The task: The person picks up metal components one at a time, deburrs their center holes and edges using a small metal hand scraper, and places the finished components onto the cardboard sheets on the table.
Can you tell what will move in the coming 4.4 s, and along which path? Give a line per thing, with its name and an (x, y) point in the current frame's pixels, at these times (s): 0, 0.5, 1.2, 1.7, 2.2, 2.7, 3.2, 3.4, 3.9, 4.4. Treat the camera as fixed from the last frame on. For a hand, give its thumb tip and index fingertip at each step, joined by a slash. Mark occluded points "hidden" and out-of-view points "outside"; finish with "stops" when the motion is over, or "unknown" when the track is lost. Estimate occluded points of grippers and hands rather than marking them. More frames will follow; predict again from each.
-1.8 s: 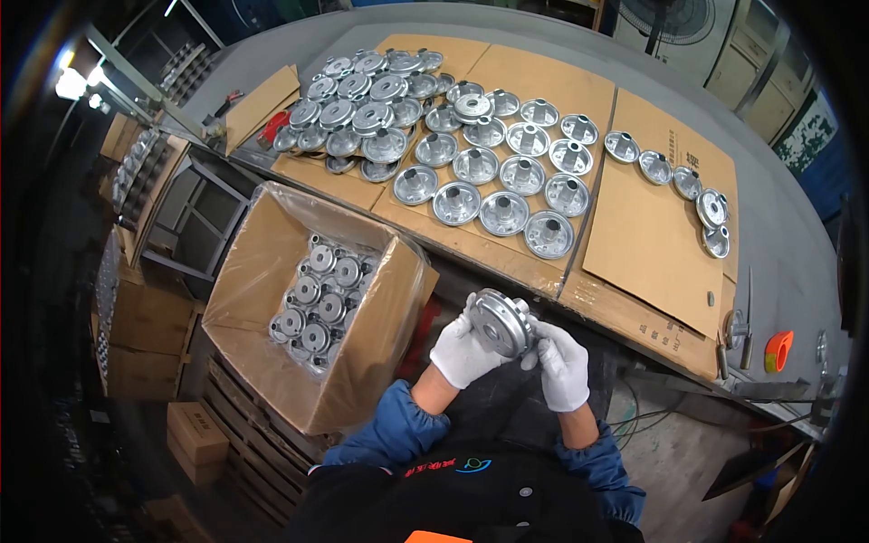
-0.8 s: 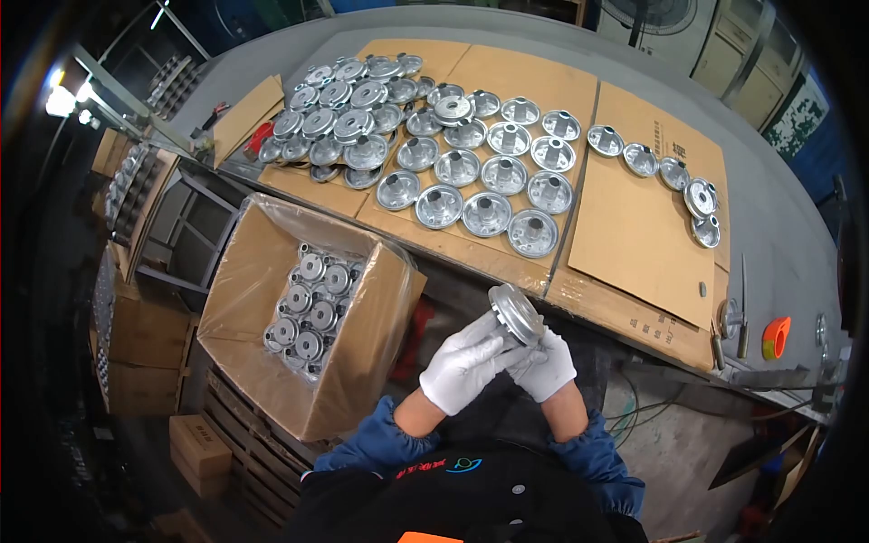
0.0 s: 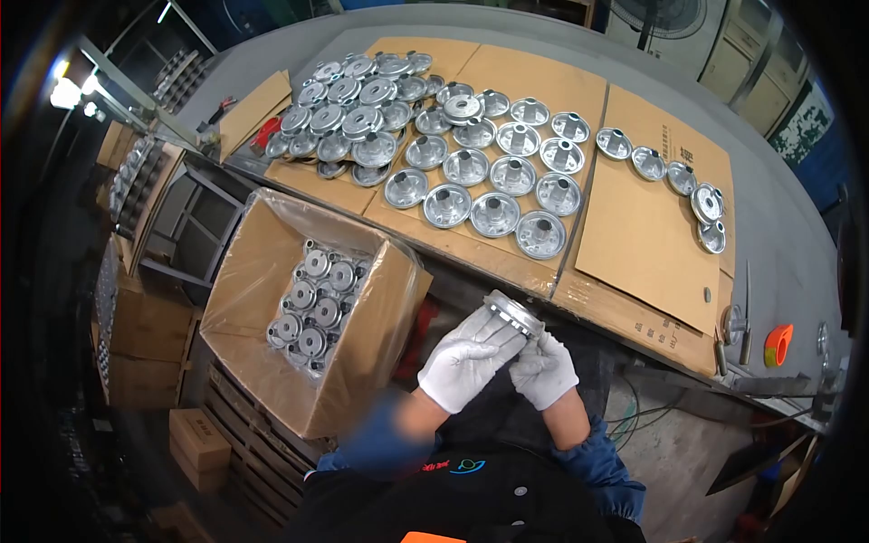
round silver metal component: (515, 314) (519, 327) (507, 321) (512, 318) (504, 316) (507, 315) (510, 318) (513, 320) (512, 323) (514, 288)
left hand: (489, 352)/(504, 300) (495, 335)/(504, 324) (466, 312)/(487, 302) (471, 302)/(494, 296) (518, 331)/(520, 295) (466, 274)/(521, 275) (474, 275)/(530, 278) (478, 279)/(531, 284) (474, 278)/(531, 284) (484, 247)/(534, 251)
right hand: (541, 331)/(536, 324) (537, 332)/(514, 321) (546, 328)/(527, 322) (536, 337)/(529, 325) (548, 345)/(547, 332) (560, 340)/(559, 328) (557, 341)/(557, 328) (557, 340)/(556, 330) (554, 342)/(553, 332) (676, 291)/(676, 285)

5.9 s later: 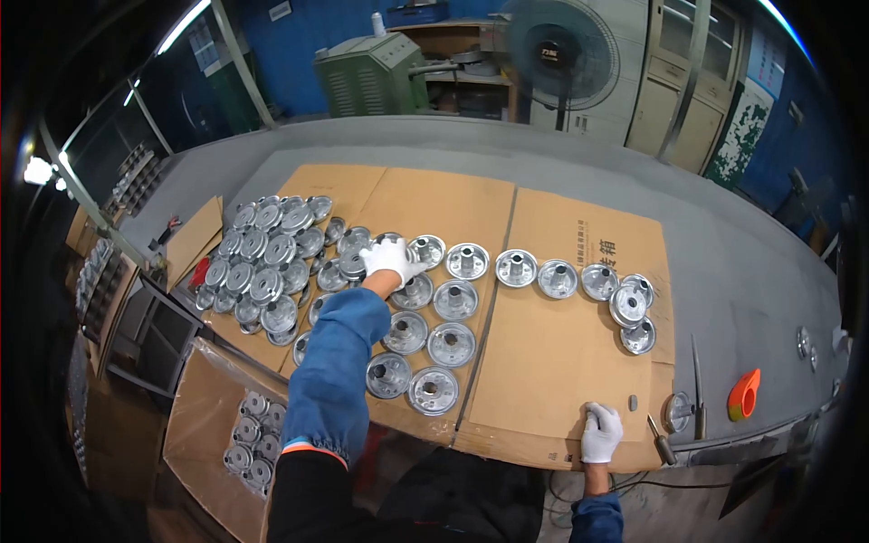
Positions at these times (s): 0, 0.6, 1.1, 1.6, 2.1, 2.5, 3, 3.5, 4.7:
round silver metal component: (516, 267) (516, 270) (449, 397) (397, 458) (399, 472) (401, 480) (403, 485) (377, 483) (402, 473)
left hand: (425, 267)/(402, 244) (517, 270)/(512, 262) (458, 427)/(460, 407) (409, 488)/(409, 469) (406, 494)/(409, 478) (386, 492)/(399, 476) (363, 479)/(382, 472) (343, 483)/(365, 463) (363, 491)/(383, 464)
right hand: (594, 416)/(592, 407) (594, 415)/(593, 407) (573, 416)/(572, 408) (430, 467)/(414, 465) (427, 477)/(411, 480) (431, 484)/(415, 485) (439, 482)/(422, 481) (429, 508)/(402, 488) (430, 489)/(419, 476)

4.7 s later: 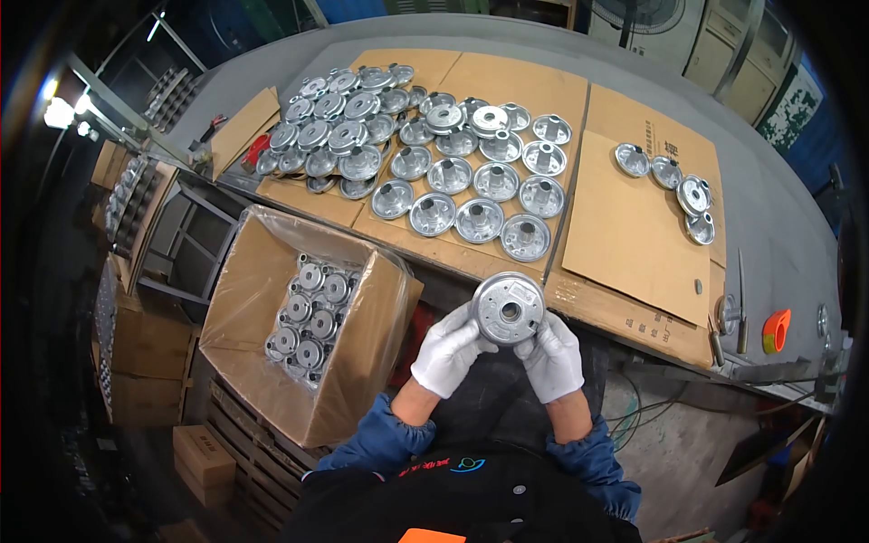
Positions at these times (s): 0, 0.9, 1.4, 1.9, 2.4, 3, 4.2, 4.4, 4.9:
round silver metal component: (508, 308) (484, 313) (498, 289) (527, 112) (529, 114) (535, 124) (528, 128) stops
round silver metal component: (631, 160) (631, 160) (631, 160) (631, 160) (631, 160) (631, 160) (542, 267) (521, 289) (504, 320)
left hand: (472, 323)/(487, 299) (442, 274)/(504, 274) (463, 255)/(515, 256) (551, 137)/(526, 91) (555, 139)/(541, 106) (560, 133)/(545, 110) (537, 263)/(552, 251) (519, 291)/(536, 277) (513, 335)/(515, 307)
right hand: (545, 319)/(527, 311) (549, 333)/(546, 316) (592, 318)/(591, 304) (674, 290)/(673, 283) (674, 292)/(675, 282) (676, 292)/(676, 281) (628, 288)/(628, 277) (574, 300)/(562, 291) (541, 319)/(524, 317)

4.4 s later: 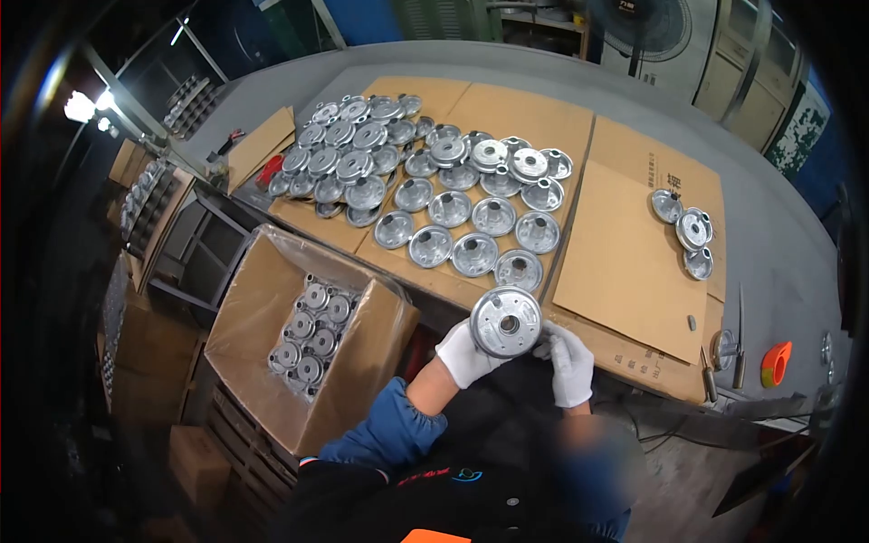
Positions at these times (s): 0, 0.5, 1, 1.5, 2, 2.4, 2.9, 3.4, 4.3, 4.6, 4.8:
round silver metal component: (506, 323) (488, 352) (485, 349) (486, 351) (487, 369) (465, 360) (451, 367) (452, 373) (472, 374) stops
left hand: (502, 326)/(520, 313) (494, 367)/(497, 342) (500, 376)/(503, 357) (493, 368)/(502, 351) (461, 342)/(481, 345) (434, 349)/(453, 344) (419, 361)/(437, 346) (442, 383)/(455, 354) (462, 367)/(473, 352) (461, 345)/(476, 345) (459, 340)/(474, 344)
right hand: (556, 337)/(546, 327) (521, 354)/(506, 350) (519, 356)/(502, 342) (524, 354)/(503, 342) (521, 350)/(503, 346) (501, 356)/(489, 351) (483, 360)/(472, 356) (484, 363)/(473, 360) (511, 368)/(500, 363) (645, 361)/(648, 352) (706, 364)/(712, 357)

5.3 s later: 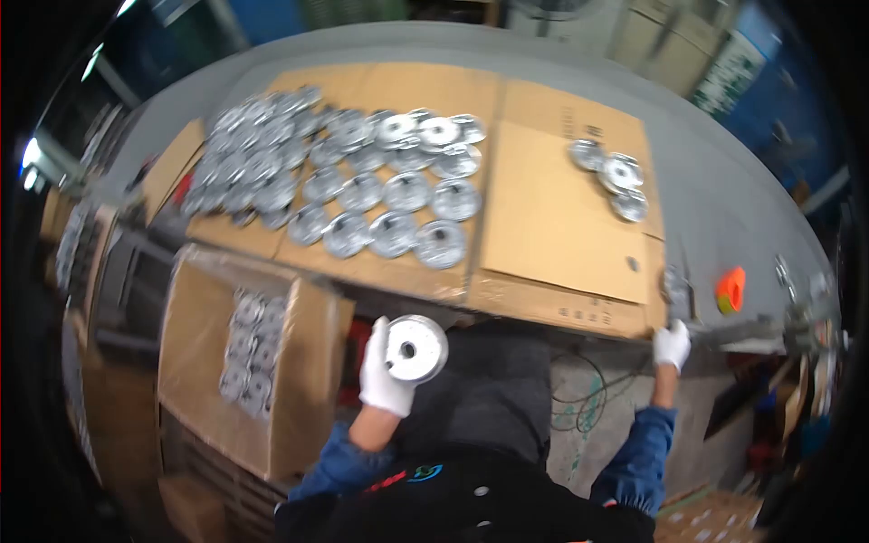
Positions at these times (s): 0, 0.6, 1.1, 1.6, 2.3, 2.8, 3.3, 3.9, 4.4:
round silver metal component: (413, 349) (354, 394) (345, 408) (349, 417) (399, 432) stops
small metal hand scraper: (671, 326) (434, 367) (399, 396) (403, 404) (437, 425) (438, 424) (438, 429) (437, 414) (436, 427)
left hand: (381, 324)/(397, 323) (314, 376)/(342, 371) (317, 386)/(334, 379) (322, 383)/(342, 392) (378, 400)/(399, 408) (383, 408)/(399, 415) stops
right hand: (664, 330)/(668, 323) (445, 385)/(424, 357) (407, 403)/(384, 386) (424, 409)/(391, 394) (462, 429)/(429, 417) (463, 431)/(431, 414) (464, 434)/(432, 420) (452, 422)/(428, 407) (457, 434)/(429, 420)

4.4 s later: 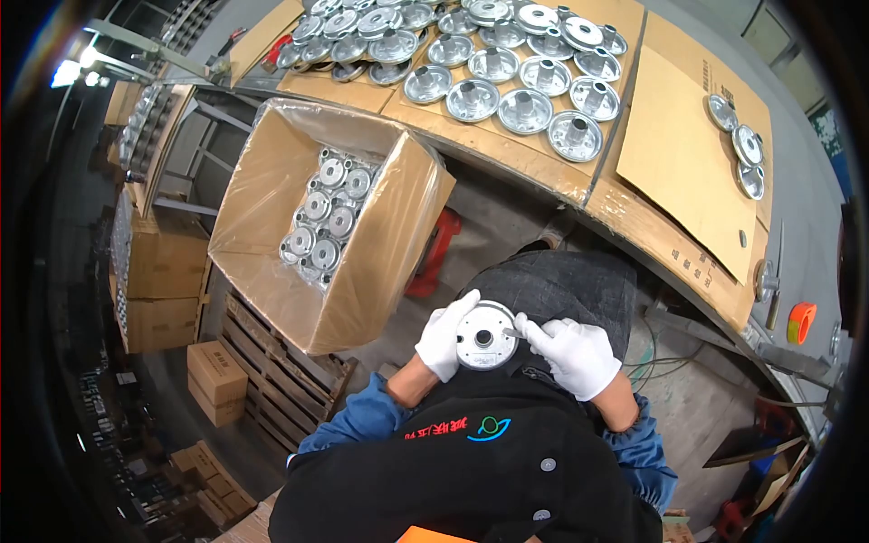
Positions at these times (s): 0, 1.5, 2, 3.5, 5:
small metal hand scraper: (524, 335) (526, 337) (523, 329) (528, 334) (528, 303)
right hand: (545, 350)/(523, 324) (555, 346)/(525, 322) (549, 341)/(520, 318) (557, 341)/(525, 321) (552, 316)/(528, 287)

